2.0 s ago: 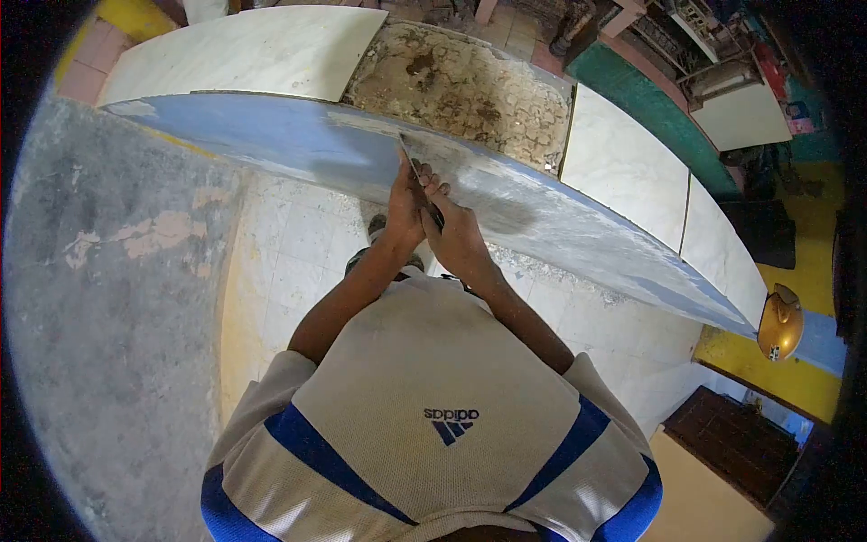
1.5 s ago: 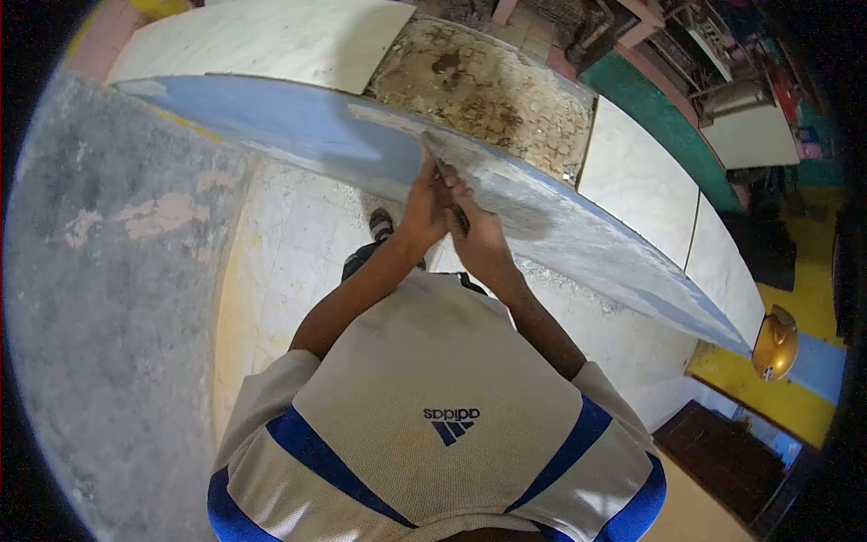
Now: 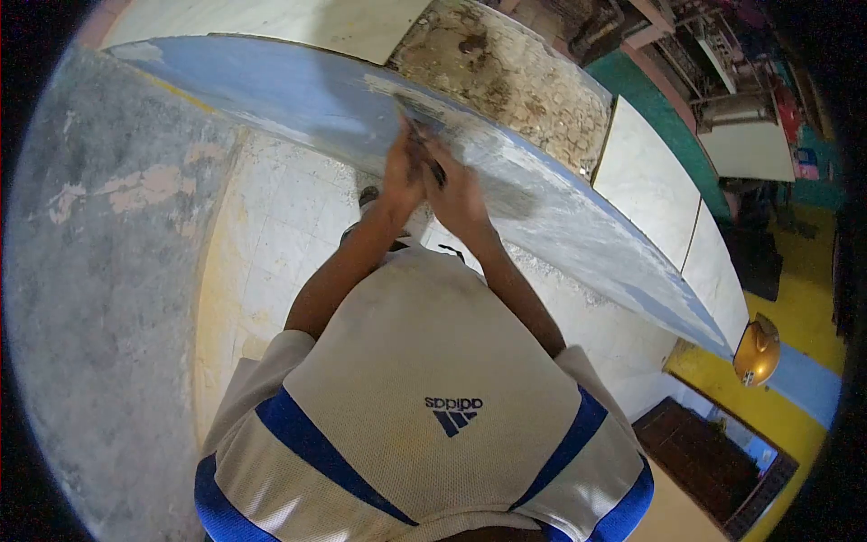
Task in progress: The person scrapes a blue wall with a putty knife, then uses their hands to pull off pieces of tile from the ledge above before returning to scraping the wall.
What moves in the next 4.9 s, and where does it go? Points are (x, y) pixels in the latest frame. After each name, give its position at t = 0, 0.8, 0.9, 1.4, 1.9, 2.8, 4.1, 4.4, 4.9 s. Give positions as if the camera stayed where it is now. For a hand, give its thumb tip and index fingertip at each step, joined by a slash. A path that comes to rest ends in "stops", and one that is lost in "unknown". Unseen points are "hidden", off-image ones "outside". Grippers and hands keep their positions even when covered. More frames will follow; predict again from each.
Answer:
metal putty knife with dark handle: (420, 142) (433, 157) (432, 158) (406, 143) (400, 137) (447, 174) (442, 161) (470, 180) (453, 168)
left hand: (403, 118)/(422, 129) (417, 128)/(433, 142) (415, 130)/(431, 144) (388, 117)/(405, 133) (386, 112)/(399, 127) (429, 141)/(450, 148) (425, 136)/(454, 152) (457, 158)/(477, 175) (442, 146)/(463, 157)
right hand: (426, 165)/(427, 144) (432, 188)/(437, 163) (429, 188)/(434, 162) (407, 173)/(410, 155) (405, 168)/(408, 143) (447, 200)/(453, 162) (442, 184)/(446, 146) (467, 204)/(477, 164) (451, 196)/(459, 162)

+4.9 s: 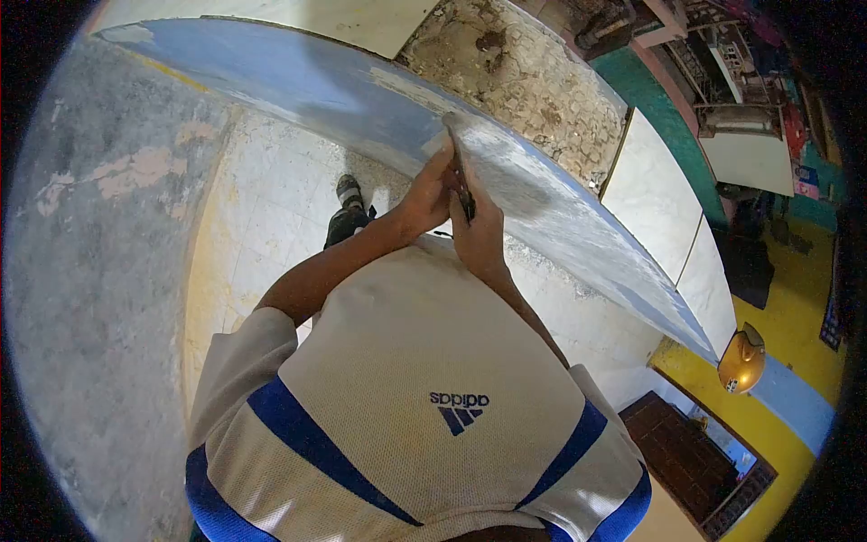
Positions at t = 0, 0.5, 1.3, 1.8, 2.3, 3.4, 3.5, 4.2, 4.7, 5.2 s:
metal putty knife with dark handle: (459, 171) (382, 132) (456, 171) (479, 187) (483, 195) (395, 125) (385, 120) (461, 168) (442, 160) (376, 117)
left hand: (449, 147)/(470, 160) (364, 103)/(389, 114) (441, 146)/(463, 158) (468, 157)/(486, 175) (471, 161)/(492, 183) (376, 106)/(404, 120) (367, 102)/(394, 116) (446, 147)/(467, 165) (426, 133)/(451, 149) (360, 99)/(382, 104)
right hand: (456, 200)/(466, 165) (385, 156)/(385, 115) (454, 200)/(457, 162) (473, 213)/(484, 174) (480, 210)/(490, 173) (399, 153)/(399, 115) (388, 148)/(388, 111) (459, 199)/(466, 160) (434, 186)/(446, 148) (377, 143)/(377, 101)

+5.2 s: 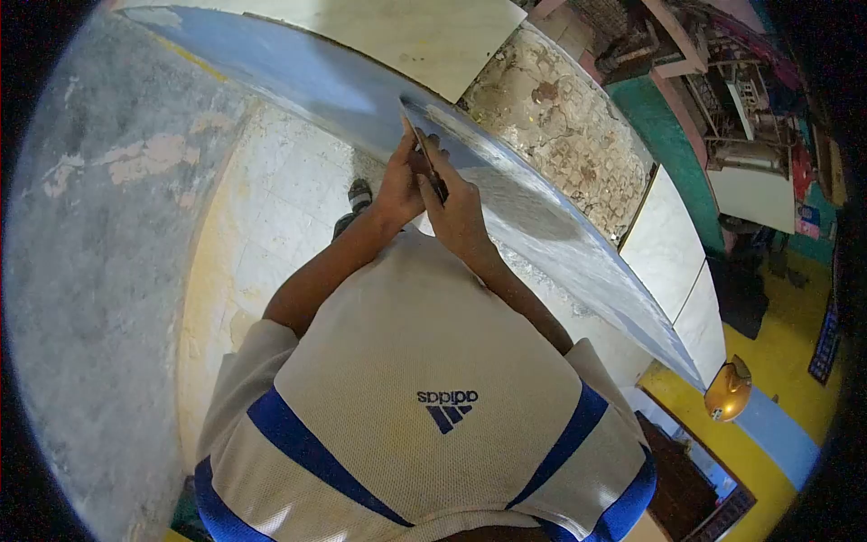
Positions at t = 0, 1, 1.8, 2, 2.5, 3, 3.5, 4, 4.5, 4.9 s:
metal putty knife with dark handle: (424, 152) (470, 193) (469, 196) (453, 179) (433, 166) (470, 193) (399, 135) (347, 108) (455, 185) (439, 178)
left hand: (407, 129)/(429, 137) (459, 161)/(482, 180) (457, 163)/(479, 181) (441, 153)/(463, 166) (420, 137)/(443, 149) (463, 168)/(478, 183) (385, 112)/(410, 123) (332, 87)/(359, 95) (445, 156)/(463, 175) (428, 142)/(446, 155)
right hand: (424, 179)/(430, 138) (460, 214)/(474, 176) (463, 219)/(477, 179) (448, 209)/(460, 170) (430, 196)/(440, 154) (462, 223)/(476, 183) (401, 166)/(405, 123) (343, 137)/(349, 97) (441, 221)/(457, 184) (429, 214)/(442, 172)

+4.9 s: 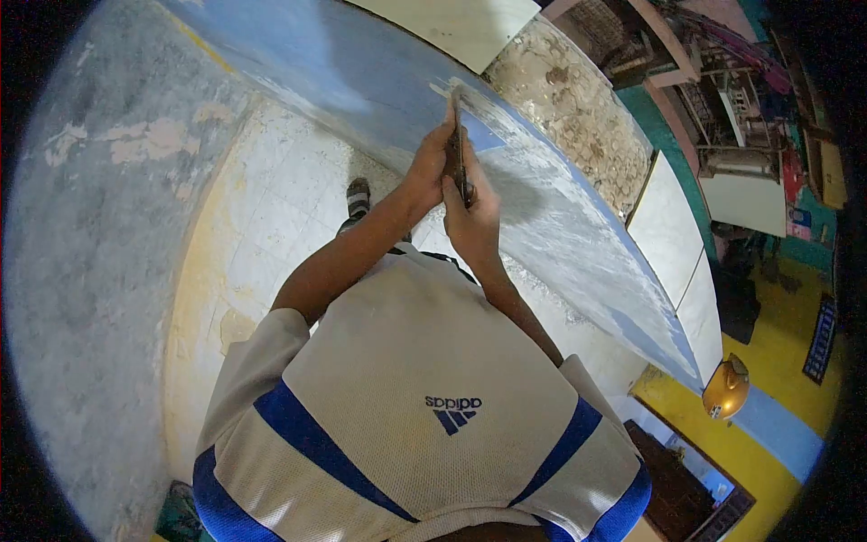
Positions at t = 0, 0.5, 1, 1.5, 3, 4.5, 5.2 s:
metal putty knife with dark handle: (458, 149) (455, 140) (461, 148) (464, 149) (446, 123) (447, 138) (452, 138)
left hand: (446, 117)/(463, 131) (445, 110)/(455, 129) (447, 115)/(461, 133) (450, 115)/(470, 131) (427, 83)/(449, 100) (439, 107)/(458, 122) (439, 103)/(454, 126)
right hand: (449, 180)/(463, 139) (443, 179)/(455, 139) (456, 183)/(469, 141) (463, 173)/(476, 133) (456, 154)/(460, 108) (437, 162)/(450, 125) (443, 182)/(453, 144)

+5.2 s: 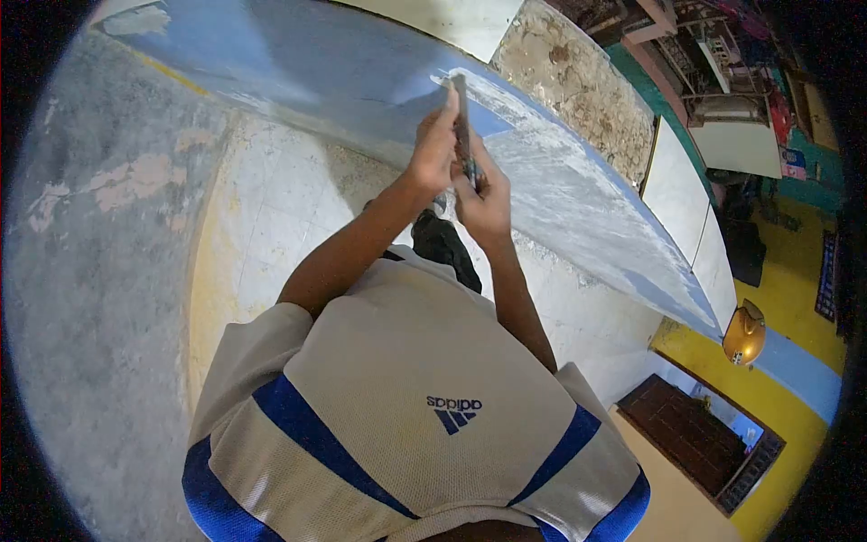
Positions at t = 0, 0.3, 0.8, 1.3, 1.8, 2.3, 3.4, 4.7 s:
metal putty knife with dark handle: (463, 130) (467, 131) (475, 136) (442, 129) (429, 124) (427, 118) stops
left hand: (444, 96)/(462, 117) (443, 95)/(461, 117) (470, 114)/(472, 136) (441, 110)/(441, 111) (435, 106)/(443, 117) (434, 102)/(437, 109) (435, 97)/(435, 112) (438, 96)/(438, 108)
right hand: (461, 177)/(466, 137) (458, 164)/(467, 121) (465, 173)/(472, 143) (426, 140)/(419, 139) (420, 133)/(411, 131) (418, 126)/(408, 124) (411, 127)/(401, 129) (413, 123)/(404, 120)

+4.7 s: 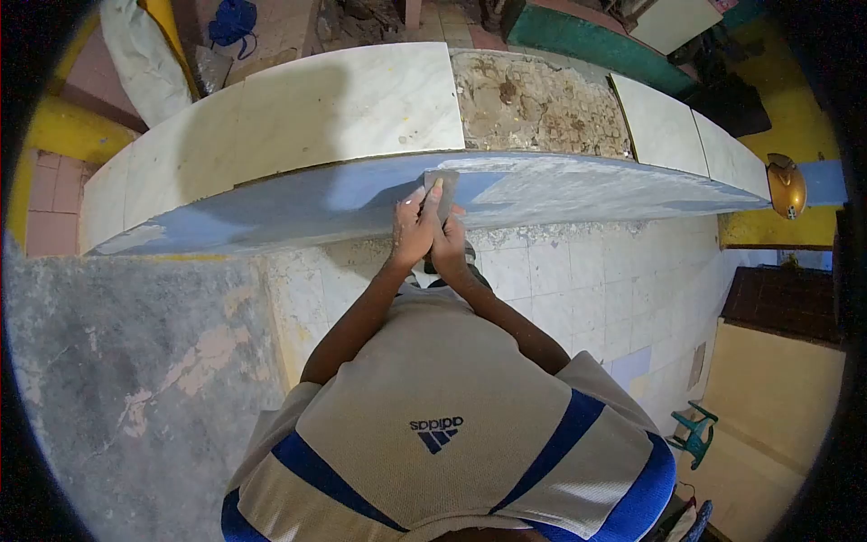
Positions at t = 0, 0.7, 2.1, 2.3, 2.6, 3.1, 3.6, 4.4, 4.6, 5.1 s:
metal putty knife with dark handle: (438, 207) (438, 208) (438, 206) (441, 204) (443, 203) (463, 204) (450, 200) stops
left hand: (438, 189)/(443, 195) (437, 190)/(441, 197) (436, 189)/(439, 201) (438, 187)/(440, 201) (437, 187)/(442, 201) (463, 189)/(473, 207) (447, 186)/(450, 201) (446, 189)/(442, 202) stops
right hand: (431, 217)/(422, 218) (429, 215)/(423, 215) (427, 213)/(419, 216) (428, 216)/(422, 219) (429, 213)/(423, 211) (456, 217)/(454, 206) (437, 215)/(431, 213) (436, 213)/(431, 212) stops

